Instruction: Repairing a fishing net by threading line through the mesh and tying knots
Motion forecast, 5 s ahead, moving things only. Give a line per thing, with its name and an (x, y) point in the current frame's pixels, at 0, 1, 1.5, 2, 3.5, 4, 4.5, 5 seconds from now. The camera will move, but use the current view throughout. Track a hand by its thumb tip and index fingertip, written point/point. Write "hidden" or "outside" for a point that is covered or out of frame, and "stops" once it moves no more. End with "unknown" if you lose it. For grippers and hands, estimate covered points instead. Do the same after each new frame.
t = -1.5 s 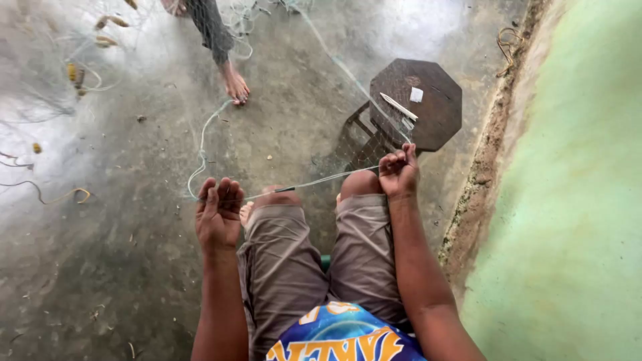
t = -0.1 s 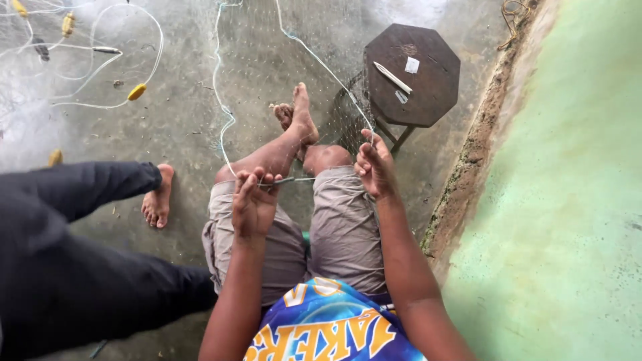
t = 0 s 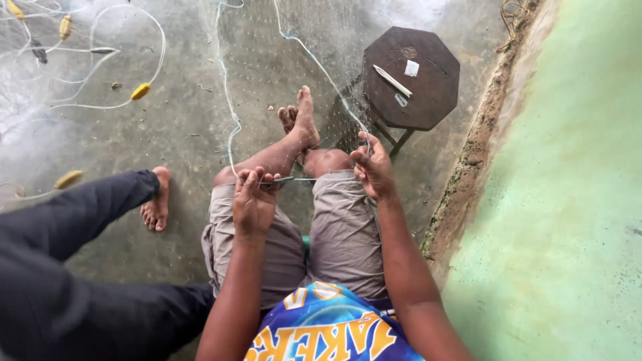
fishing net with pale blue rope: (291, 125) (293, 123) (286, 121) (289, 113) (307, 116) (292, 121) (296, 122) (289, 112)
left hand: (252, 176)/(251, 172) (248, 163)/(246, 162) (236, 165)/(232, 163) (232, 161)/(233, 159) (278, 159)/(279, 148) (250, 151)/(256, 148) (213, 242)/(211, 251) (148, 170)/(153, 170)
right hand: (351, 152)/(362, 133) (368, 135)/(370, 141) (371, 137)/(371, 143) (371, 136)/(370, 142) (362, 135)/(360, 134) (353, 139)/(352, 144) (417, 83)/(397, 82) (423, 142)/(414, 144)

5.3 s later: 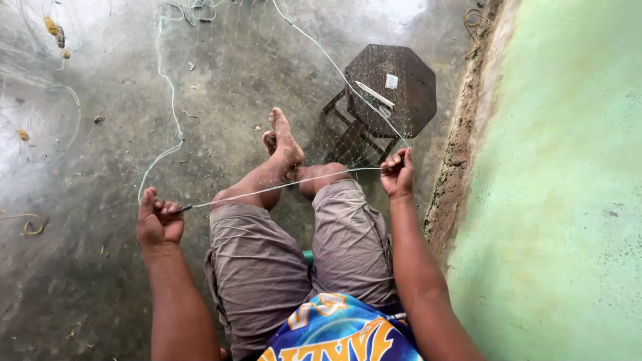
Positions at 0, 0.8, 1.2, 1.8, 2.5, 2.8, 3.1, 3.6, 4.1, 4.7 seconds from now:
fishing net with pale blue rope: (281, 130) (280, 132) (269, 139) (270, 133) (280, 113) (258, 128) (261, 134) (268, 135) (283, 136) (272, 141)
left hand: (146, 191)/(151, 190) (138, 204)/(143, 200) (175, 221)/(169, 211) (154, 201)/(160, 199) (228, 143)/(229, 139) (195, 191)/(197, 187) (205, 191)/(208, 185) (213, 185)/(217, 184) (213, 185)/(218, 184) (219, 190)/(222, 186)
right hand: (411, 147)/(402, 149) (416, 148)/(405, 152) (394, 154)/(384, 154) (384, 171)/(379, 178) (358, 177)/(345, 172) (345, 158)/(345, 161) (352, 154)/(348, 156) (352, 152)/(352, 155) (356, 153)/(354, 154) (357, 150)/(354, 152)

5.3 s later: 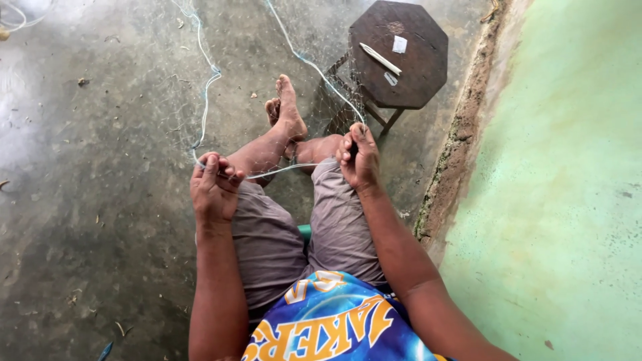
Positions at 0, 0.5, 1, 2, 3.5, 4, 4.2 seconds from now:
fishing net with pale blue rope: (271, 105) (273, 106) (277, 113) (327, 98) (278, 73) (268, 71) (269, 75)
left hand: (210, 159)/(213, 155) (213, 163)/(216, 154) (218, 185)/(222, 173) (296, 120)/(310, 129) (262, 114)/(261, 117) (273, 116)/(251, 124) (269, 109)/(255, 124)
right hand: (356, 126)/(353, 129) (373, 119)/(371, 120) (380, 120)/(378, 122) (361, 149)/(359, 151) (339, 125)/(337, 126) (323, 122)/(322, 122) (321, 123)/(320, 124)

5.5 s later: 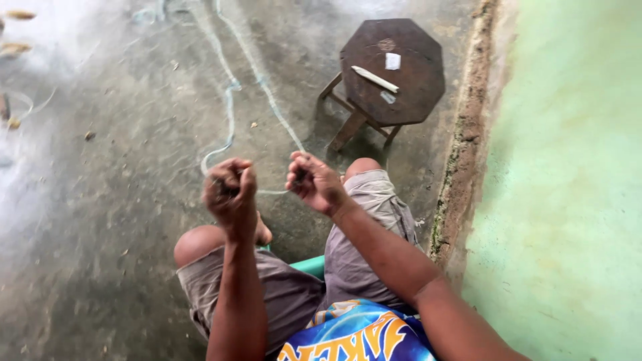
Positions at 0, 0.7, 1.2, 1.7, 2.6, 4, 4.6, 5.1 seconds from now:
fishing net with pale blue rope: (256, 110) (224, 122) (232, 114) (196, 118) (180, 109) (190, 112) stops
small metal razor blade: (388, 96) (388, 96) (388, 96) (388, 96) (344, 104) (235, 157) (233, 158) (262, 139)
left hand: (250, 167)/(235, 188) (230, 164)/(221, 185) (241, 167)/(223, 185) (220, 168)/(200, 188) (229, 163)/(209, 178) (237, 162)/(216, 176) (237, 161)/(217, 177) (213, 166)/(199, 175)
right hand: (300, 159)/(296, 156) (304, 172)/(300, 173) (286, 165)/(278, 161) (373, 116)/(391, 98) (348, 104)/(350, 102) (237, 156)/(241, 156) (235, 158)/(239, 157) (264, 134)/(263, 132)

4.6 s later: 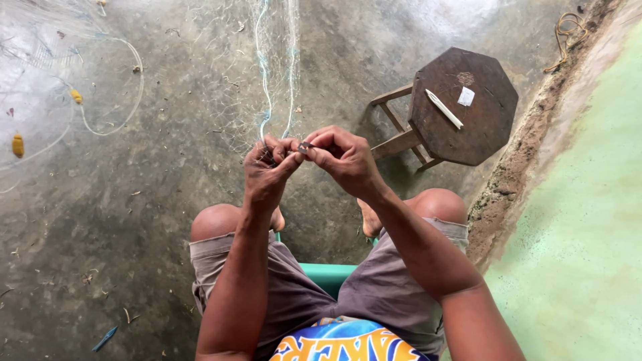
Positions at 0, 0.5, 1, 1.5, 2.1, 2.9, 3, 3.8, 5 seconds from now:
small metal razor blade: (304, 147) (332, 135) (330, 131) (338, 131) (325, 137) (312, 151) stops
left hand: (306, 152)/(281, 160) (281, 149)/(263, 153) (281, 152)/(266, 156) (289, 156)/(270, 156) (295, 157)/(276, 155) (307, 155)/(286, 156) (307, 153)/(286, 156) (310, 157)/(289, 159) (309, 158)/(290, 159)
right hand: (307, 149)/(311, 148) (336, 131)/(337, 129) (332, 133)/(327, 137) (340, 132)/(336, 132) (330, 142)/(329, 138) (311, 158)/(314, 152) (309, 159)/(312, 154) (313, 151)/(313, 149) (315, 152)/(314, 153)

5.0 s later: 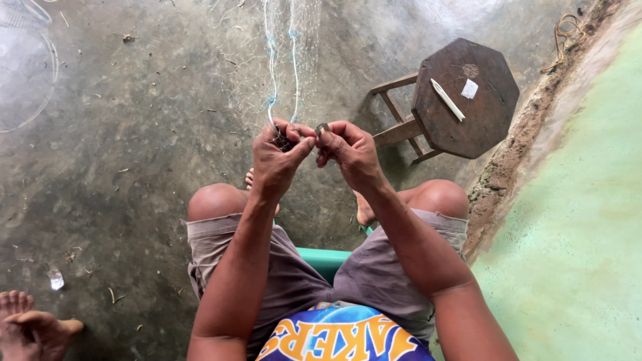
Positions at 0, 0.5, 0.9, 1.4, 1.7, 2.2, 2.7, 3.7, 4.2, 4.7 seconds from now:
fishing net with pale blue rope: (284, 75) (284, 75) (288, 75) (283, 64) (283, 69) (302, 57) (302, 53) (305, 54) (310, 75) (332, 76)
small metal razor blade: (322, 129) (321, 128) (315, 140) (414, 120) (465, 109) (480, 123) (472, 124) stops
white netting needle: (447, 99) (447, 99) (447, 99) (447, 99) (447, 99) (447, 99) (445, 93) (414, 126) (357, 149) (389, 151)
left hand: (317, 139)/(297, 139) (315, 139)/(297, 138) (314, 139)/(296, 141) (289, 125)/(268, 129) (278, 121)/(256, 124) (281, 119)/(260, 121) (286, 125)/(266, 126) (300, 132)/(288, 131) (285, 146)/(293, 141) (276, 116)/(273, 115)
right hand: (323, 133)/(321, 134) (323, 133)/(320, 133) (321, 141)/(319, 141) (390, 112)/(399, 95) (470, 110)/(473, 104) (485, 124)/(491, 119) (441, 98)/(446, 89) (419, 129)/(413, 125) (344, 137)/(328, 149) (396, 120)/(384, 125)

